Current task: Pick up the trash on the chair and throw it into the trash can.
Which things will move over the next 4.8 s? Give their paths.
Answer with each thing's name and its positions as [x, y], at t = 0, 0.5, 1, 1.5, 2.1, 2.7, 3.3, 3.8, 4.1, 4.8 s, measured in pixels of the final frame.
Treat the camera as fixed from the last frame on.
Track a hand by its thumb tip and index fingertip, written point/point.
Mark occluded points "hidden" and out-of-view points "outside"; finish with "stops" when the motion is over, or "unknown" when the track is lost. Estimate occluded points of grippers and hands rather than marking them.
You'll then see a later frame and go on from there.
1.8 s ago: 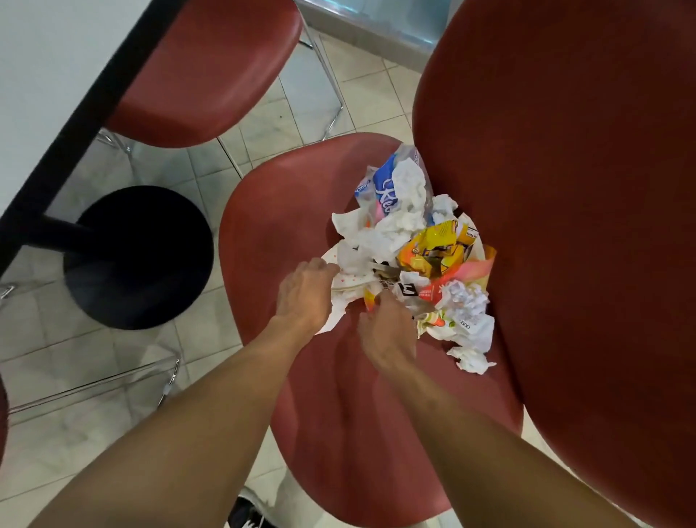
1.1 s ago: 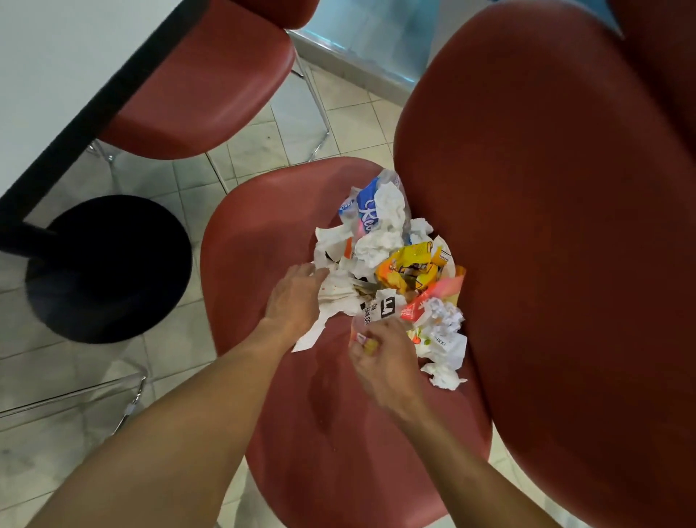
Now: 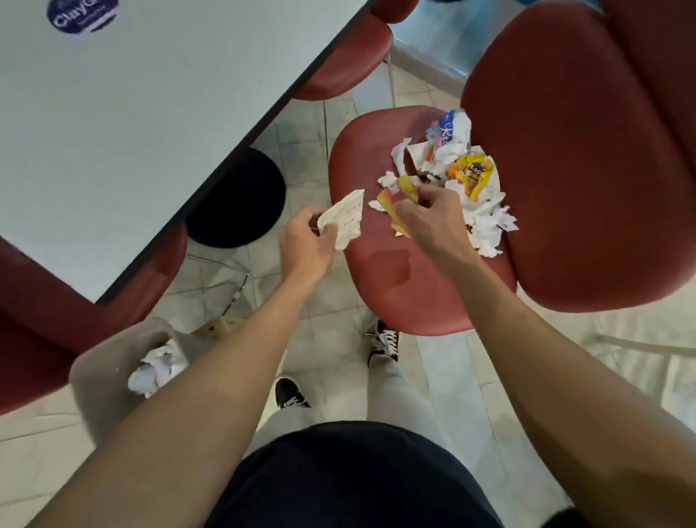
flattened dotted paper cup: [345, 218] [194, 307] [63, 401] [81, 402] [106, 412] [131, 423] stops
pink and yellow clear wrapper: [398, 202] [232, 272] [46, 368] [95, 396] [183, 371] stops
left hand: [331, 223]/[332, 213] [170, 330]/[165, 317] [37, 439]/[23, 433] [56, 434]/[37, 427] [128, 391]/[119, 372] [289, 328]/[287, 310] [405, 230]/[407, 207] [476, 170]/[479, 153] [491, 174]/[485, 163] [484, 158]/[480, 164]
right hand: [396, 199]/[397, 216] [192, 273]/[187, 286] outside [31, 411]/[29, 409] [141, 380]/[151, 361] [340, 324]/[343, 304] [435, 246]/[462, 224] [484, 210]/[499, 196] [502, 205]/[513, 197] [495, 177]/[496, 176]

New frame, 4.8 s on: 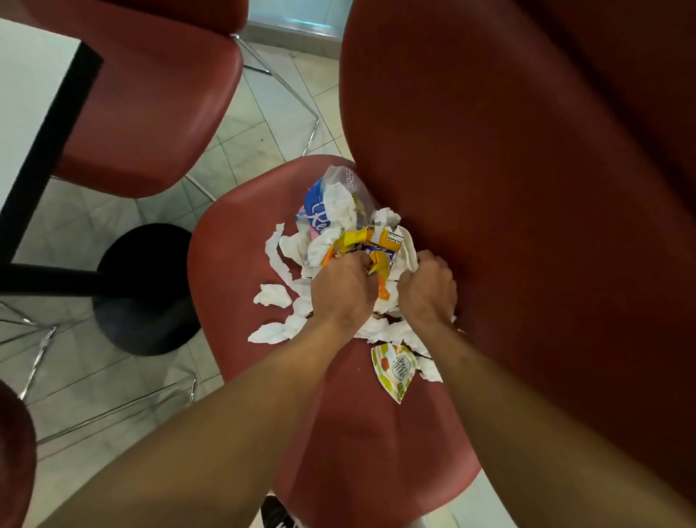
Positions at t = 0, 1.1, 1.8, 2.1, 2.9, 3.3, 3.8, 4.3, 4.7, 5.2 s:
yellow snack wrapper: [368, 253] [192, 510] outside outside outside outside stops
flattened dotted paper cup: [405, 254] [276, 482] outside outside outside stops
white tissue strip: [299, 355] [299, 355] [299, 355] [299, 355] [299, 355] [299, 355] [299, 355] [299, 355] [299, 355] [311, 338]
left hand: [374, 265]/[371, 275] outside outside outside outside outside outside outside/[221, 521] [273, 431]/[280, 406] [300, 378]/[317, 346]
right hand: [412, 270]/[418, 261] outside outside outside outside outside outside outside/[328, 523] [353, 460]/[386, 417] [372, 394]/[390, 347]

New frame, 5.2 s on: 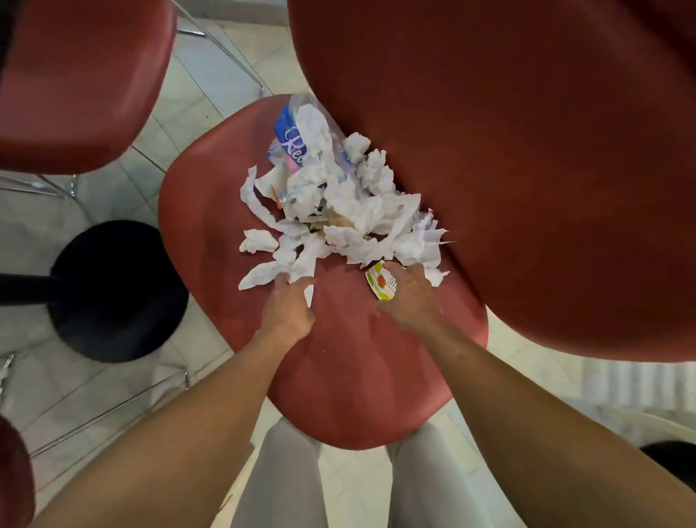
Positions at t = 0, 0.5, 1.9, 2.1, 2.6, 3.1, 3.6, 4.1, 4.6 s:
white tissue strip: [306, 272] [310, 270] outside outside outside outside hidden hidden hidden
flattened green and white paper cup: [382, 281] [376, 277] outside outside outside outside outside hidden hidden
left hand: [304, 311]/[313, 280] [307, 301]/[311, 289] outside outside outside outside outside outside [276, 376]/[271, 350]
right hand: [376, 306]/[384, 263] [381, 299]/[380, 271] outside outside outside outside outside outside [322, 362]/[332, 321]

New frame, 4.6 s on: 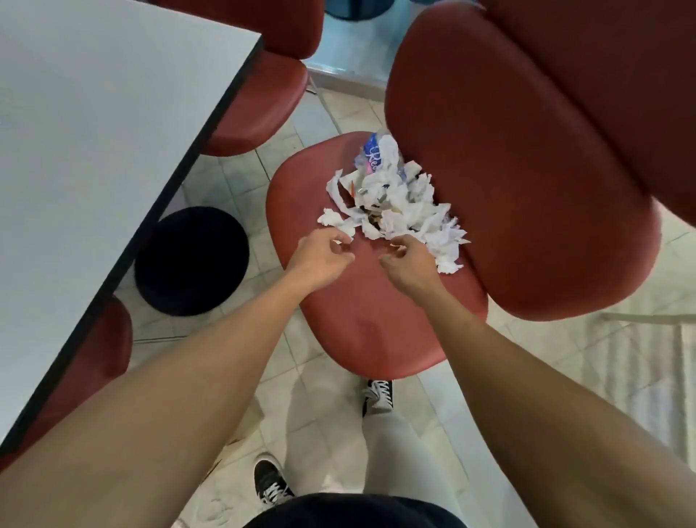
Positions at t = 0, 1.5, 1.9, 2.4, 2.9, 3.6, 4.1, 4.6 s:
large crumpled white tissue: [398, 224] [383, 230] [316, 263] [182, 364] [60, 519] [91, 514] stops
left hand: [355, 254]/[354, 242] [365, 217]/[366, 214] [293, 272]/[297, 274] [132, 408]/[136, 422] outside outside [138, 432]/[128, 410] [288, 271]/[285, 254]
right hand: [381, 256]/[388, 241] [416, 224]/[410, 221] [332, 265]/[323, 267] [177, 382]/[167, 387] outside [74, 519]/[70, 502] [180, 393]/[181, 375] [329, 261]/[327, 247]

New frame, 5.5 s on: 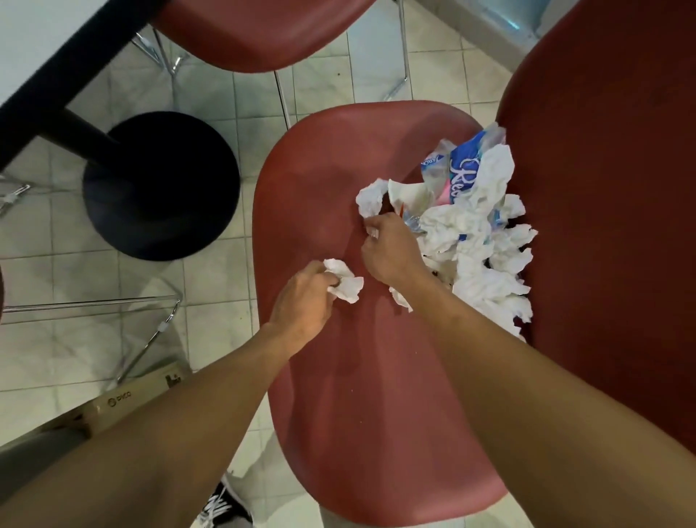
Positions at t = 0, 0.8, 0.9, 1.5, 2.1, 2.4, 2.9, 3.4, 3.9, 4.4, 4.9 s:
small white tissue wad: [344, 281] [185, 381] [139, 419] outside outside outside outside stops
curved white tissue strip: [371, 200] [245, 383] [186, 433] outside outside outside hidden hidden hidden hidden hidden
crumpled white paper: [500, 346] [500, 346] [500, 346] [500, 346] [500, 346] [500, 346] [500, 346] [500, 346] [507, 349] [470, 356] [364, 458]
small white tissue scrap: [497, 378] [497, 378] [497, 378] [497, 378] [497, 378] [497, 378] [497, 378] [497, 378] [484, 376] [498, 405] [439, 474]
left hand: [330, 291]/[338, 280] [152, 449]/[156, 444] [96, 499]/[99, 505] outside outside outside outside [377, 413]/[379, 383] [485, 359]/[529, 351] [469, 375]/[478, 368] [354, 488]/[365, 462]
right hand: [376, 247]/[369, 252] [229, 407]/[223, 408] [163, 457]/[156, 463] outside outside outside outside/[90, 490] [454, 435]/[463, 402] [484, 386]/[482, 365] [508, 421]/[506, 401] outside/[442, 504]

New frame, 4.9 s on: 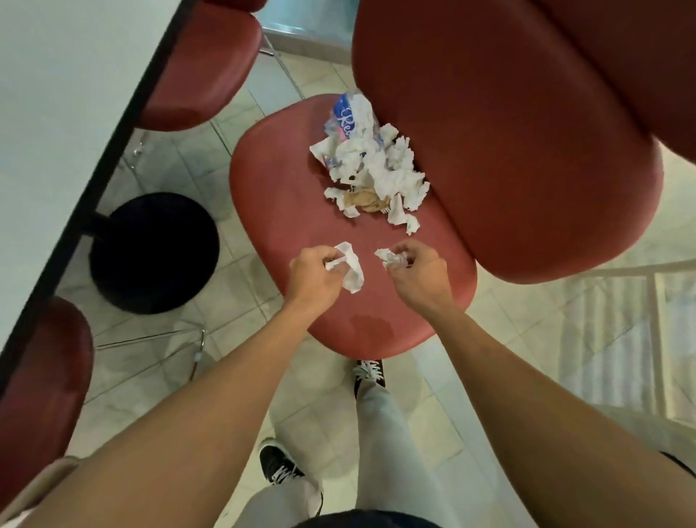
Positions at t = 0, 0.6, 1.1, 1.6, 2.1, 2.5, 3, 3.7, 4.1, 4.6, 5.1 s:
crumpled white paper: [348, 267] [155, 438] outside outside outside hidden hidden hidden hidden hidden hidden
small white tissue scrap: [391, 258] [225, 396] [89, 513] outside hidden hidden hidden hidden hidden hidden hidden
crumpled white tissue: [384, 177] [384, 177] [384, 177] [384, 177] [384, 177] [384, 177] [384, 177] [384, 177] [384, 177] [387, 180] [390, 161]
small twisted white tissue: [405, 217] [405, 217] [405, 217] [405, 217] [405, 217] [405, 217] [405, 217] [405, 217] [405, 217] [399, 217] [406, 193]
left hand: [340, 262]/[343, 254] [123, 456]/[128, 434] outside outside outside outside [219, 431]/[225, 401] [319, 225]/[321, 209] [386, 175]/[392, 162] [372, 187]/[379, 187] [383, 167]/[384, 158]
right hand: [395, 263]/[389, 255] [210, 431]/[207, 418] outside outside outside outside/[162, 495] [298, 422]/[313, 379] [387, 235]/[396, 218] [415, 204]/[413, 190] [406, 227]/[394, 221] [416, 195]/[407, 189]

